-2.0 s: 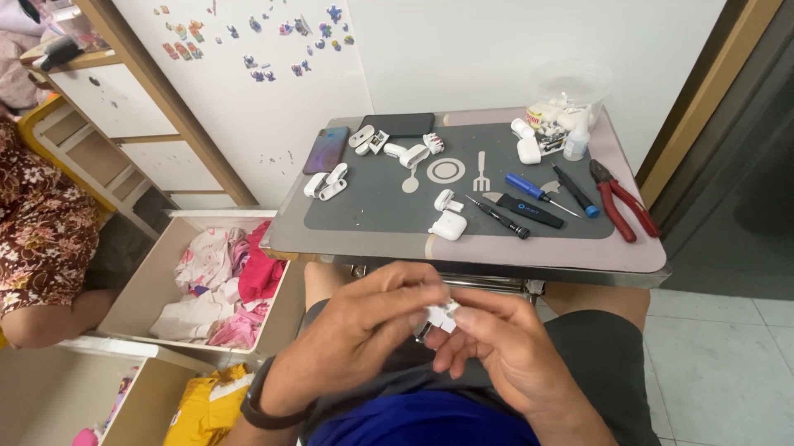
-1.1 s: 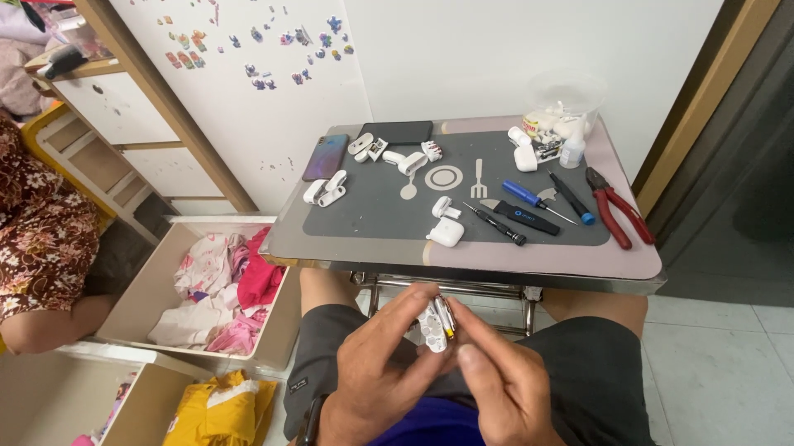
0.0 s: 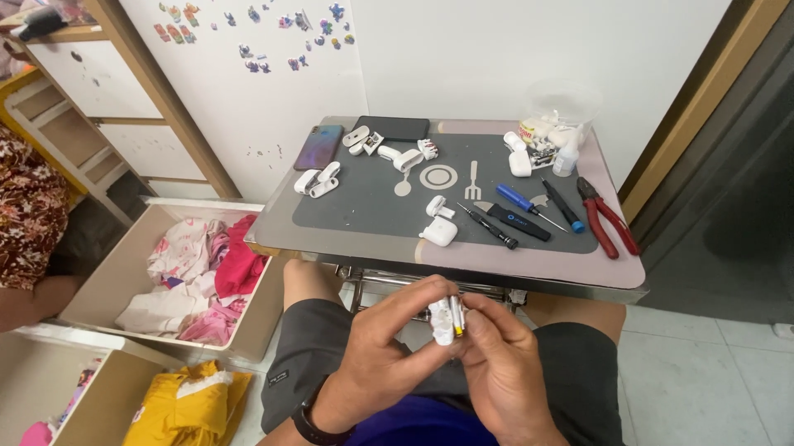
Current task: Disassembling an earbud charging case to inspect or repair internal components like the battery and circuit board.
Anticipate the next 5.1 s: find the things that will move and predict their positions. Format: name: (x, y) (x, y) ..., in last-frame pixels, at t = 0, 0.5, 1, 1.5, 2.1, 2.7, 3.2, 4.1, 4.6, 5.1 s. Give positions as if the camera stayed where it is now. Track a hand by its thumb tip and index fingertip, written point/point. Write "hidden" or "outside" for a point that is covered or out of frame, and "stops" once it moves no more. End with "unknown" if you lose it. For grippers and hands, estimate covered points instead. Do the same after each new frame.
earbud case inner assembly with battery and circuit board: (447, 318) (456, 304) (456, 301) (427, 310) (431, 318) (432, 324) (433, 318) (443, 325) (435, 327) (436, 327)
left hand: (463, 336)/(451, 289) (454, 316)/(452, 272) (402, 281)/(402, 238) (422, 308)/(440, 296) (432, 309)/(452, 293) (433, 312)/(455, 298) (423, 308)/(444, 294) (429, 344)/(445, 306) (431, 333)/(439, 306) (421, 323)/(434, 306)
right hand: (475, 317)/(465, 297) (478, 300)/(453, 285) (481, 301)/(448, 302) (455, 308)/(431, 331) (442, 310)/(420, 334) (437, 312)/(422, 338) (439, 323)/(422, 326) (451, 336)/(434, 317) (444, 338)/(443, 300) (452, 337)/(448, 298)

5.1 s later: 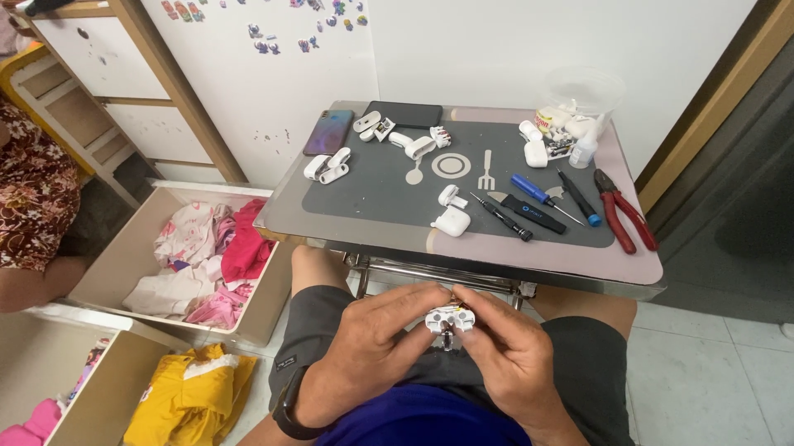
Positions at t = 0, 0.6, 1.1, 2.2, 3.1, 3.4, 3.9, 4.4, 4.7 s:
earbud case inner assembly with battery and circuit board: (449, 320) (448, 332) (452, 328) (455, 314) (418, 317) (409, 317) (354, 300) (336, 295) (370, 283)
white earbud case lid with hinge piece: (452, 196) (452, 196) (452, 196) (452, 196) (452, 196) (452, 196) (452, 196) (456, 168) (486, 144)
left hand: (434, 315)/(448, 298) (447, 336)/(449, 307) (440, 323)/(451, 305) (441, 325)/(455, 293) (412, 333)/(419, 299) (403, 333)/(408, 313) (357, 314)/(361, 290) (342, 308)/(336, 282) (365, 298)/(359, 273)
right hand: (465, 329)/(460, 290) (454, 343)/(461, 308) (458, 336)/(468, 295) (468, 324)/(469, 292) (430, 329)/(424, 309) (418, 336)/(417, 305) (460, 184)/(422, 180) (457, 166)/(451, 173) (463, 158)/(468, 139)

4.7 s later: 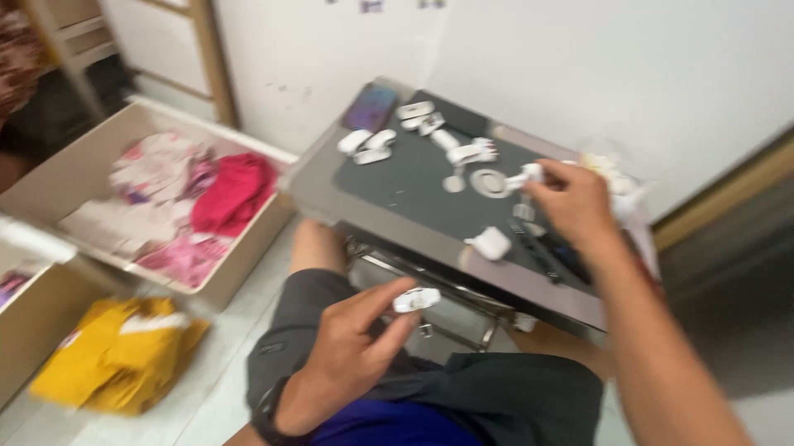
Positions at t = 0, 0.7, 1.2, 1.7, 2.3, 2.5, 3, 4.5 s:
earbud case inner assembly with battery and circuit board: (417, 300) (444, 230) (459, 234) (462, 256) (484, 286) (485, 286) (496, 293) (506, 338)
white earbud case lid with hinge piece: (527, 176) (500, 240) (458, 305) (512, 327) (498, 327) (499, 326) (502, 325) (519, 325)
left hand: (408, 316)/(407, 286) (451, 244)/(445, 211) (461, 250)/(457, 224) (458, 266)/(455, 245) (459, 289)/(475, 270) (448, 287)/(479, 274) (482, 315)/(501, 303) (513, 344)/(528, 315)
right hand: (512, 186)/(520, 167) (496, 264)/(495, 235) (446, 339)/(466, 271) (491, 361)/(529, 302) (478, 350)/(520, 300) (477, 348)/(518, 293) (478, 370)/(508, 280) (535, 330)/(503, 283)

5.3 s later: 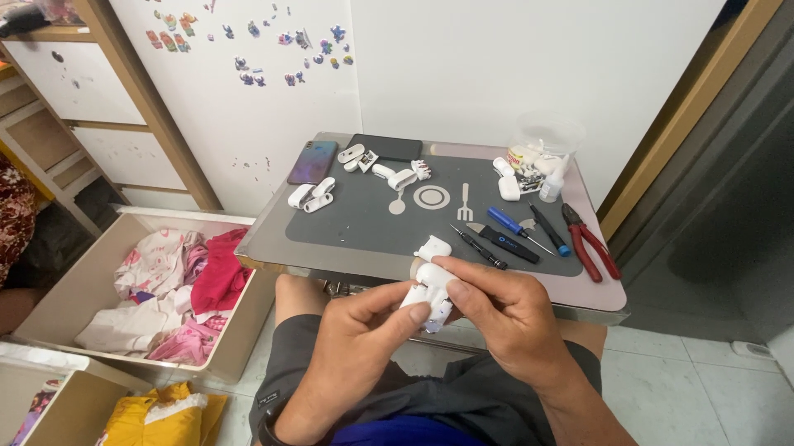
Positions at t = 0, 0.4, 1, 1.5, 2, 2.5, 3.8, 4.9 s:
earbud case inner assembly with battery and circuit board: (428, 307) (427, 305) (435, 302) (433, 301) (434, 322) (442, 329) (451, 344) (450, 332)
white earbud case lid with hinge piece: (437, 278) (436, 276) (441, 271) (437, 273) (436, 292) (452, 300) (452, 315) (450, 305)
left hand: (425, 308)/(437, 290) (425, 301)/(432, 273) (427, 293)/(425, 251) (436, 332)/(421, 251) (433, 351)/(423, 266) (440, 356)/(426, 271) (441, 373)/(446, 292) (439, 366)/(439, 284)
right hand: (452, 287)/(434, 261) (446, 303)/(436, 258) (450, 290)/(431, 262) (452, 294)/(439, 264) (450, 355)/(443, 276) (456, 327)/(455, 281) (457, 353)/(453, 294) (466, 351)/(440, 285)

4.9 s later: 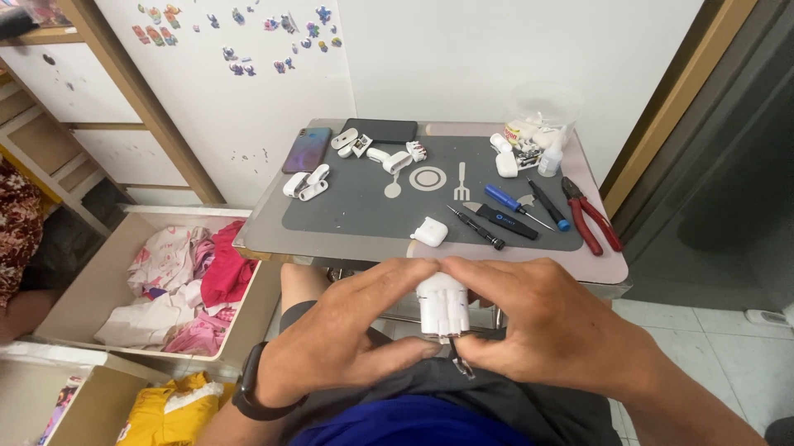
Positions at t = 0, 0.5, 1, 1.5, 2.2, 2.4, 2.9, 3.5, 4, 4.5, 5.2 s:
earbud case inner assembly with battery and circuit board: (443, 312) (429, 296) (433, 310) (436, 310) (453, 305) (459, 314) (463, 324) (453, 323) (469, 357) (520, 286) (522, 273)
white earbud case lid with hinge piece: (442, 285) (428, 270) (432, 282) (432, 282) (452, 274) (462, 283) (464, 293) (455, 301) (468, 338) (533, 270) (516, 254)
white earbud case outer shell: (431, 232) (431, 232) (431, 232) (431, 232) (431, 232) (431, 232) (431, 232) (431, 232) (431, 232) (435, 230) (458, 224)
left hand: (432, 346)/(429, 264) (417, 332)/(410, 255) (417, 342)/(414, 264) (419, 338)/(419, 264) (453, 351)/(445, 254) (464, 359)/(459, 262) (464, 340)/(466, 278) (454, 347)/(464, 286) (468, 379)/(480, 331) (421, 225)/(414, 238) (463, 233)/(466, 228)
right hand: (461, 331)/(432, 265) (429, 340)/(430, 258) (446, 332)/(439, 270) (439, 319)/(447, 265) (453, 347)/(453, 263) (452, 350)/(443, 280) (484, 308)/(444, 280) (471, 304)/(443, 322) (485, 334)/(460, 346) (545, 276)/(517, 273) (522, 244)/(509, 259)

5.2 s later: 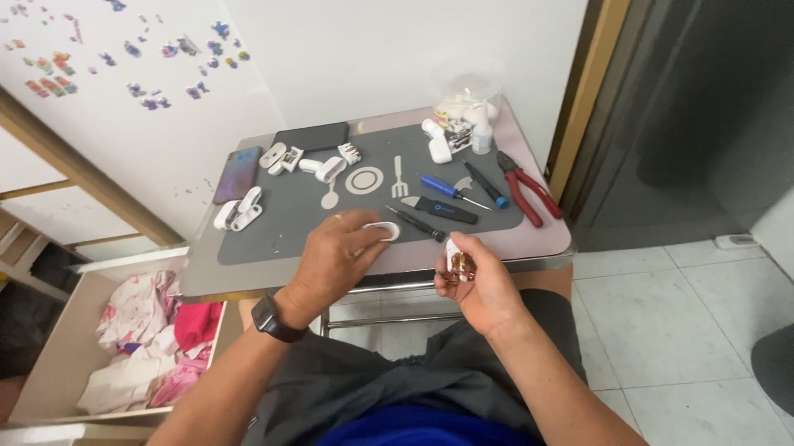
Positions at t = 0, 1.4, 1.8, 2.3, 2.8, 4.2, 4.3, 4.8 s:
earbud case inner assembly with battery and circuit board: (462, 265) (457, 297) (479, 300) (468, 296) (427, 283) (407, 296) (410, 292) (413, 289)
white earbud case lid with hinge piece: (453, 247) (458, 268) (487, 274) (477, 266) (434, 260) (410, 260) (407, 256) (398, 258)
white earbud case outer shell: (381, 232) (429, 275) (452, 284) (438, 277) (387, 270) (369, 291) (371, 289) (369, 301)
left hand: (390, 239)/(392, 233) (387, 250)/(399, 237) (353, 247)/(347, 258) (346, 251)/(355, 258) (375, 276)/(382, 283) (370, 294)/(378, 263) (368, 299)/(373, 260) (362, 280)/(374, 287)
right hand: (457, 235)/(447, 254) (451, 262)/(448, 254) (465, 270)/(457, 249) (449, 263)/(452, 238) (402, 261)/(415, 230) (376, 275)/(382, 239) (373, 273)/(376, 242) (371, 281)/(366, 255)

